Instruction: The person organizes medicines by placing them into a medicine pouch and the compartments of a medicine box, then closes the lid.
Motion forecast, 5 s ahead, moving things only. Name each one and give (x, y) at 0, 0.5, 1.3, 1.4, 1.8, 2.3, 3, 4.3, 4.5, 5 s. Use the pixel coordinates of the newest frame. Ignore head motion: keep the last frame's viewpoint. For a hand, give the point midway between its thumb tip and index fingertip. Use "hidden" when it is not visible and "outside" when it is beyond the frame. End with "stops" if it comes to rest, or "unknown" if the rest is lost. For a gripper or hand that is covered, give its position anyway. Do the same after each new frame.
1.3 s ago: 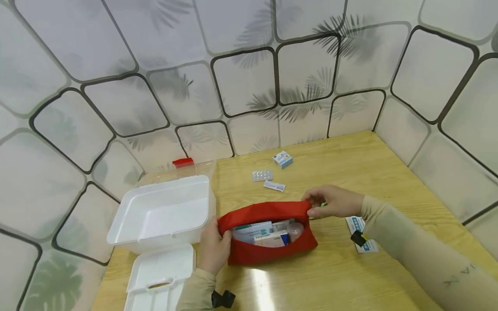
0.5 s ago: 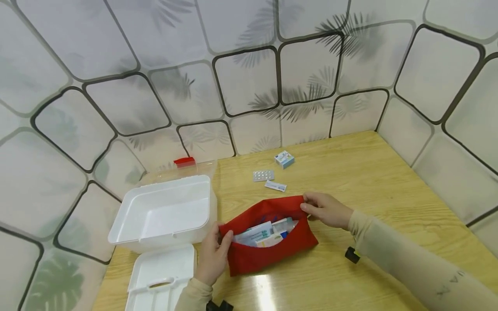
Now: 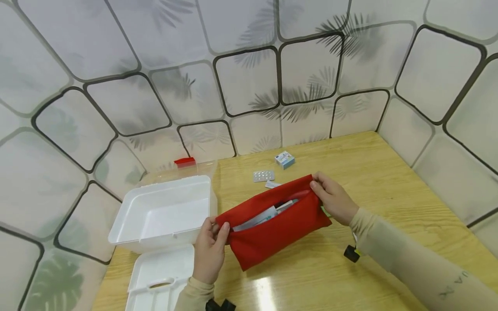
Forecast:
red zippered pouch: (272, 222) (271, 206) (267, 225) (268, 226) (275, 218) (278, 207) (264, 205) (254, 220) stops
small blue and white medicine carton: (285, 160) (285, 160) (285, 160) (285, 160) (285, 160) (285, 160) (285, 160) (293, 174) (295, 174) (292, 159)
left hand: (229, 220) (236, 214) (235, 231) (237, 233) (247, 235) (254, 234) (242, 230) (222, 223) stops
right hand: (308, 184) (310, 171) (298, 202) (296, 202) (266, 241) (251, 238) (257, 221) (293, 176) (295, 174) (293, 164)

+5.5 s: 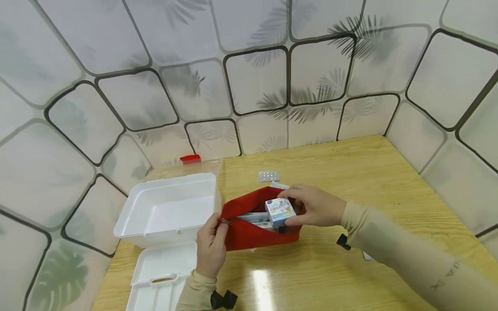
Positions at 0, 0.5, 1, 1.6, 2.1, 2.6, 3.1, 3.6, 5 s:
red zippered pouch: (260, 219) (260, 219) (259, 218) (260, 219) (261, 219) (259, 218) (259, 219) (270, 200) (257, 222)
small blue and white medicine carton: (280, 212) (281, 209) (279, 216) (275, 214) (280, 213) (276, 207) (272, 206) (292, 208) (281, 204)
left hand: (228, 217) (226, 218) (227, 219) (230, 220) (230, 221) (220, 216) (229, 215) (242, 215) (217, 213)
right hand: (282, 213) (288, 212) (276, 219) (273, 209) (291, 198) (300, 190) (279, 208) (244, 221) (272, 225)

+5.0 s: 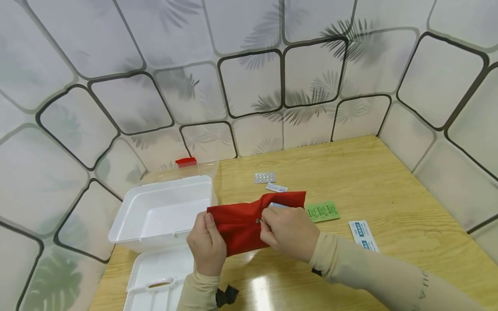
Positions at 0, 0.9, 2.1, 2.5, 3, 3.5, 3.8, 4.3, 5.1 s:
red zippered pouch: (254, 224) (250, 226) (248, 228) (248, 229) (249, 230) (247, 231) (246, 229) (243, 227) (243, 223)
small blue and white medicine carton: (276, 206) (271, 213) (268, 213) (270, 215) (272, 217) (268, 218) hidden hidden hidden
left hand: (213, 216) (215, 215) (215, 215) (208, 215) (210, 215) (209, 212) (211, 212) (204, 212) (195, 212)
right hand: (268, 226) (278, 197) (267, 194) (272, 198) (273, 198) (278, 213) (257, 228) (270, 225) (291, 198)

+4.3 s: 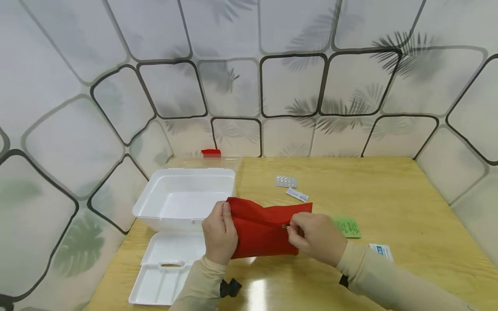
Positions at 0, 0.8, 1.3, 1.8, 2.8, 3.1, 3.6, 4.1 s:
red zippered pouch: (266, 229) (271, 224) (278, 224) (265, 204) (246, 192) (239, 188) (252, 202) (251, 205)
white medicine box with clear lid: (187, 198) (187, 198) (187, 198) (187, 198) (214, 207) (226, 215) (232, 203) (232, 203)
left hand: (230, 207) (221, 206) (237, 198) (217, 189) unknown
right hand: (293, 232) (318, 208) (307, 208) (286, 187) (251, 218) (268, 218) (273, 220) (272, 219)

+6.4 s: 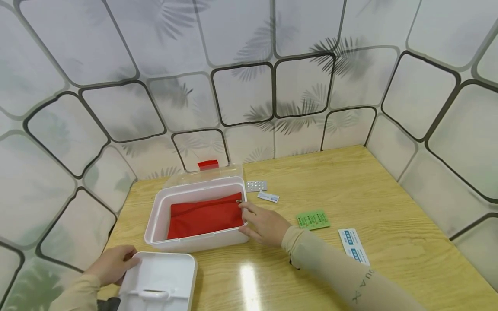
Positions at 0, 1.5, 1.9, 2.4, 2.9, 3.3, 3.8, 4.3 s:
white compartment tray: (156, 292) (186, 203) (200, 192) (196, 202) (183, 207) (181, 211) stops
left hand: (141, 260) (162, 186) (168, 191) (170, 203) (156, 217) (152, 219) (155, 214) (156, 206)
right hand: (242, 226) (236, 208) (233, 196) (225, 184) (209, 217) (209, 222) (210, 223) (219, 212)

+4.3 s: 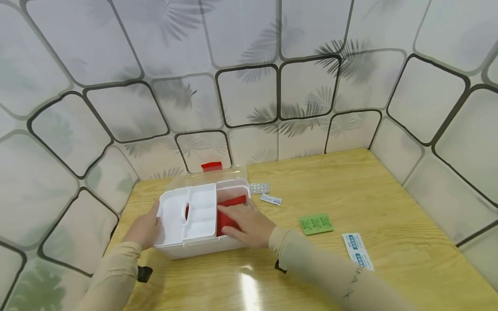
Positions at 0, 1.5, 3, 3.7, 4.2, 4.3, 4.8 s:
white medicine box with clear lid: (205, 219) (219, 219) stops
white compartment tray: (187, 213) (199, 214) stops
silver pill blister pack: (260, 188) (304, 188) (239, 185) (223, 194) (218, 197) stops
left hand: (159, 207) (169, 205) stops
right hand: (222, 214) (310, 190) (242, 178) (227, 186) (228, 187) (232, 184) (278, 180)

